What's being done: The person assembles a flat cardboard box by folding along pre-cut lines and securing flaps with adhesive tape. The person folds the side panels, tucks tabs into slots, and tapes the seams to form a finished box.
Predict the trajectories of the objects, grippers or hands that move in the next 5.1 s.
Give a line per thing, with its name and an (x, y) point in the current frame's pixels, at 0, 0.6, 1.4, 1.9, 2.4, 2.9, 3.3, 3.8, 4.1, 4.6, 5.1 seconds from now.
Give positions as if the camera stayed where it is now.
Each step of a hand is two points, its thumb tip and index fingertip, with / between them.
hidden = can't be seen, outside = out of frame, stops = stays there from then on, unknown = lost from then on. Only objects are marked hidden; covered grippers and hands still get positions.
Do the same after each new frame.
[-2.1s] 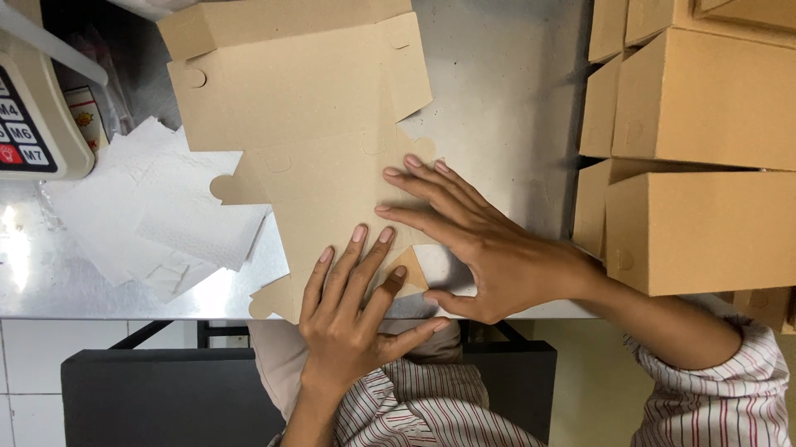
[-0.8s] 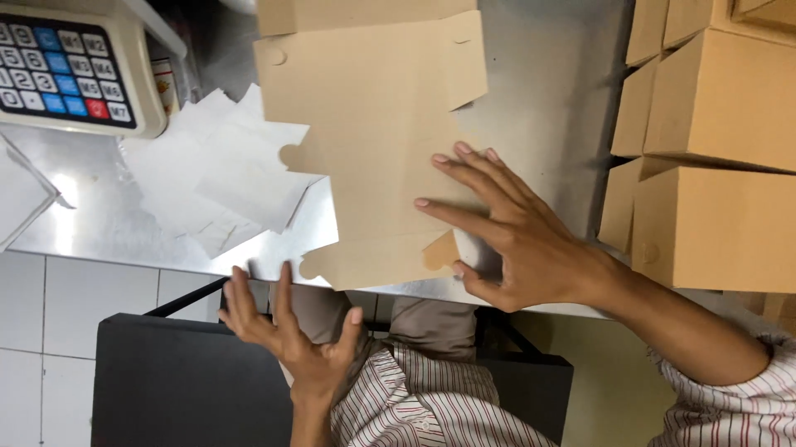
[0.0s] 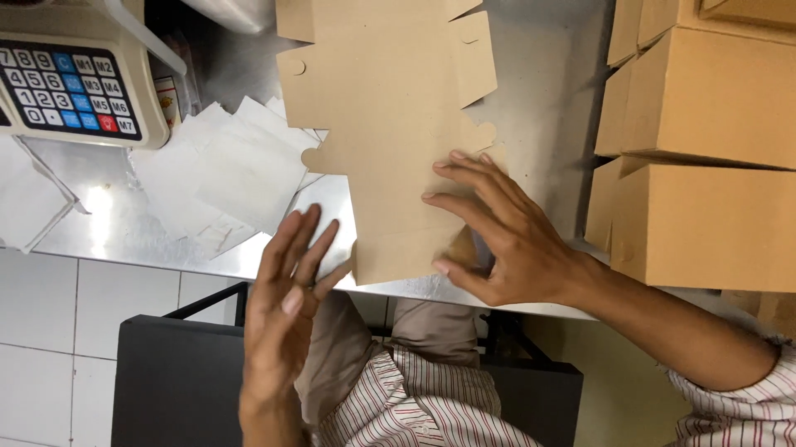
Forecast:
flat die-cut cardboard box blank: (392, 134) (419, 132) (403, 133) (405, 136) (402, 136) stops
left hand: (301, 289)/(297, 215) (372, 209)/(392, 183) (347, 266)/(338, 254) (385, 305)/(370, 279) (404, 310)/(365, 279) (392, 283)/(392, 268) (390, 234)/(371, 226) (390, 264)/(378, 234) (390, 275)/(379, 233) (388, 241)/(378, 223) (387, 270)/(379, 232)
right hand: (436, 264)/(427, 202) (443, 251)/(441, 187) (423, 266)/(430, 172) (422, 268)/(422, 177) (421, 271)/(416, 183) (433, 271)/(411, 258) (431, 268)/(411, 253) stops

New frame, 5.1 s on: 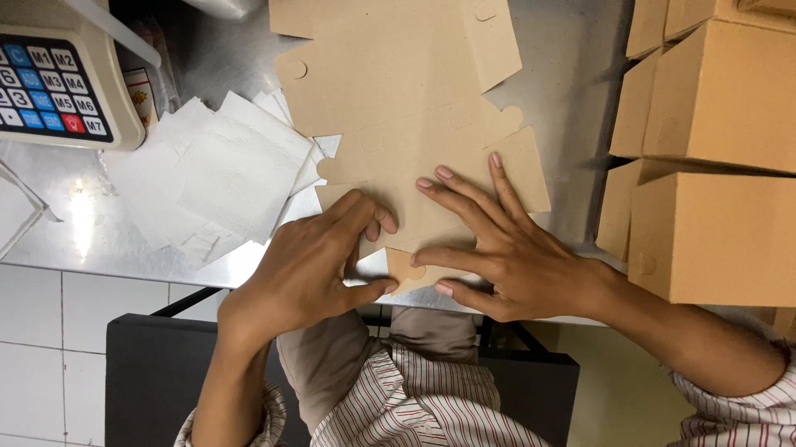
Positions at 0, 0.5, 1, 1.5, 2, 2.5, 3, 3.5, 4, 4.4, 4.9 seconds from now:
left hand: (393, 282)/(384, 242) (396, 250)/(380, 235) (394, 273)/(382, 240) (395, 289)/(383, 240) (394, 302)/(389, 246) (394, 287)/(381, 267) (372, 232)/(369, 241) (349, 218)/(348, 229) (493, 268)/(476, 221) (515, 282)/(484, 211) (504, 301)/(464, 224)
right hand: (436, 285)/(416, 262) (436, 285)/(416, 261) (435, 286)/(416, 261) (435, 287)/(417, 262) (440, 286)/(413, 253) (526, 200)/(466, 194) (526, 219)/(495, 167) (499, 195)/(503, 157) (493, 192)/(496, 159) (519, 189)/(503, 161) (483, 216)/(471, 173)

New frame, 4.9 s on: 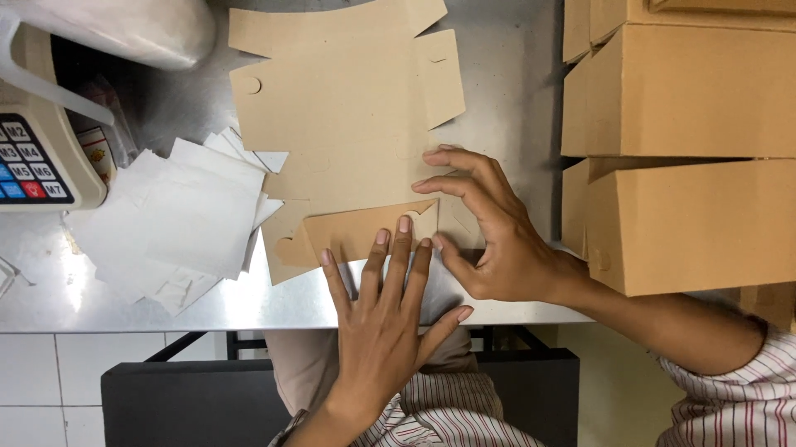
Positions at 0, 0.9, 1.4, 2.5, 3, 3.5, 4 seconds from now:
left hand: (474, 309)/(425, 239) (473, 304)/(434, 248) (477, 303)/(435, 244) (478, 304)/(431, 253) (468, 309)/(419, 258) (389, 300)/(336, 275) (333, 283)/(296, 264)
right hand: (438, 230)/(418, 191) (432, 198)/(416, 174) (438, 221)/(417, 181) (436, 191)/(412, 182) (439, 244)/(407, 192) (437, 209)/(413, 191) (454, 222)/(410, 238)

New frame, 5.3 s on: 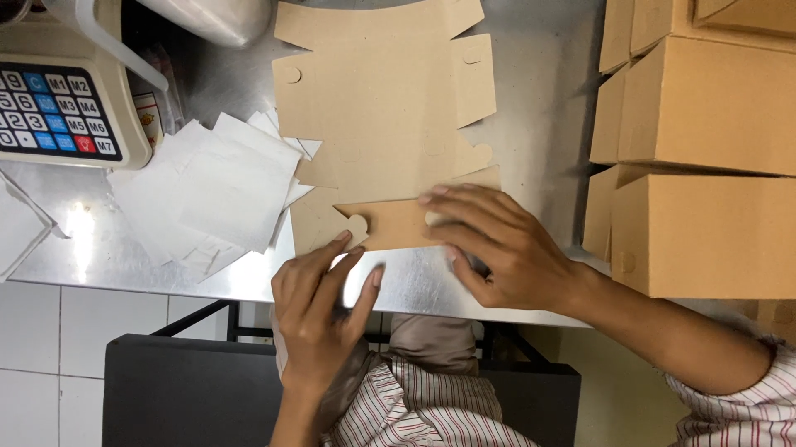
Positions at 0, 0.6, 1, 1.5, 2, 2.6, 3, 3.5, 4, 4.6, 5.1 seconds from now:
left hand: (379, 265)/(361, 253) (355, 260)/(346, 263) (348, 212)/(337, 201) (351, 235)/(341, 196) (351, 208)/(338, 189) (362, 243)/(343, 195) (349, 205)/(336, 186) (354, 222)/(338, 190) (365, 242)/(341, 194) (353, 214)/(346, 188) (349, 208)/(351, 190)
right hand: (446, 249)/(428, 237) (397, 276)/(369, 227) (407, 273)/(379, 228) unknown

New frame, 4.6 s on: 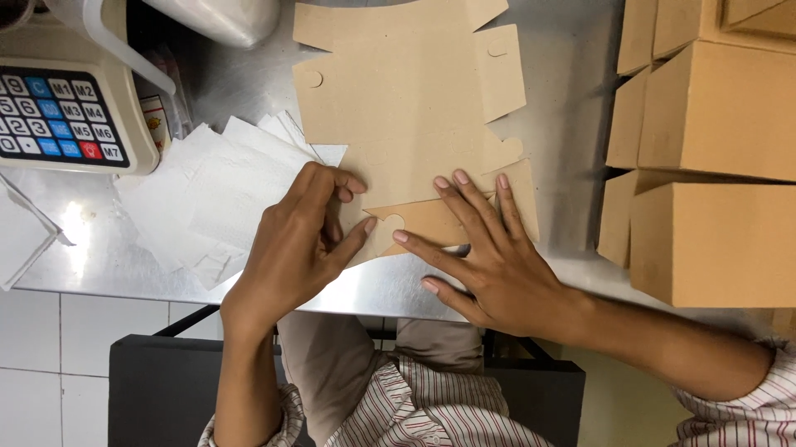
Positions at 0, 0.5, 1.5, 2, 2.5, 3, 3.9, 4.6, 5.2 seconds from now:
flat die-cut cardboard box blank: (413, 139) (415, 141) (422, 158) (419, 171) (434, 182) (452, 168) (408, 161) (403, 86) (409, 70)
left hand: (371, 221)/(363, 194) (367, 214)/(367, 196) (371, 284)/(399, 286) (387, 289)/(407, 285) (399, 305)/(417, 315) (376, 296)/(425, 259) (414, 258)/(422, 246) (435, 146)/(441, 151) (439, 148)/(452, 141)
right hand: (424, 279)/(397, 234) (426, 282)/(400, 236) (534, 263)/(541, 205) (543, 273)/(557, 218) (413, 326)/(426, 282) (469, 298)/(458, 287) (498, 232)/(477, 236) (515, 122)/(505, 145) (492, 136)/(497, 157)

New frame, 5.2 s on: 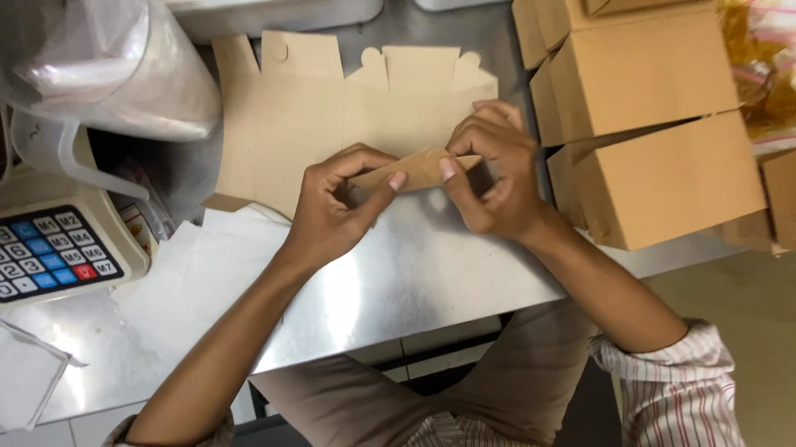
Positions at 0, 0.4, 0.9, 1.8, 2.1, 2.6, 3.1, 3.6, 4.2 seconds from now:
left hand: (400, 179)/(409, 171) (399, 177)/(410, 177) (401, 174)/(404, 182) (402, 184)/(410, 174) (403, 183)/(412, 169) (406, 184)/(414, 170) (410, 190)/(414, 184) (417, 205)/(421, 196) (410, 217)/(390, 175)
right hand: (441, 158)/(452, 172) (440, 166)/(428, 170) (425, 183)/(417, 149) (424, 186)/(418, 147) (420, 186)/(416, 147) (414, 188)/(417, 148) (477, 138)/(453, 103) (473, 127)/(512, 53) (474, 175)/(472, 145)

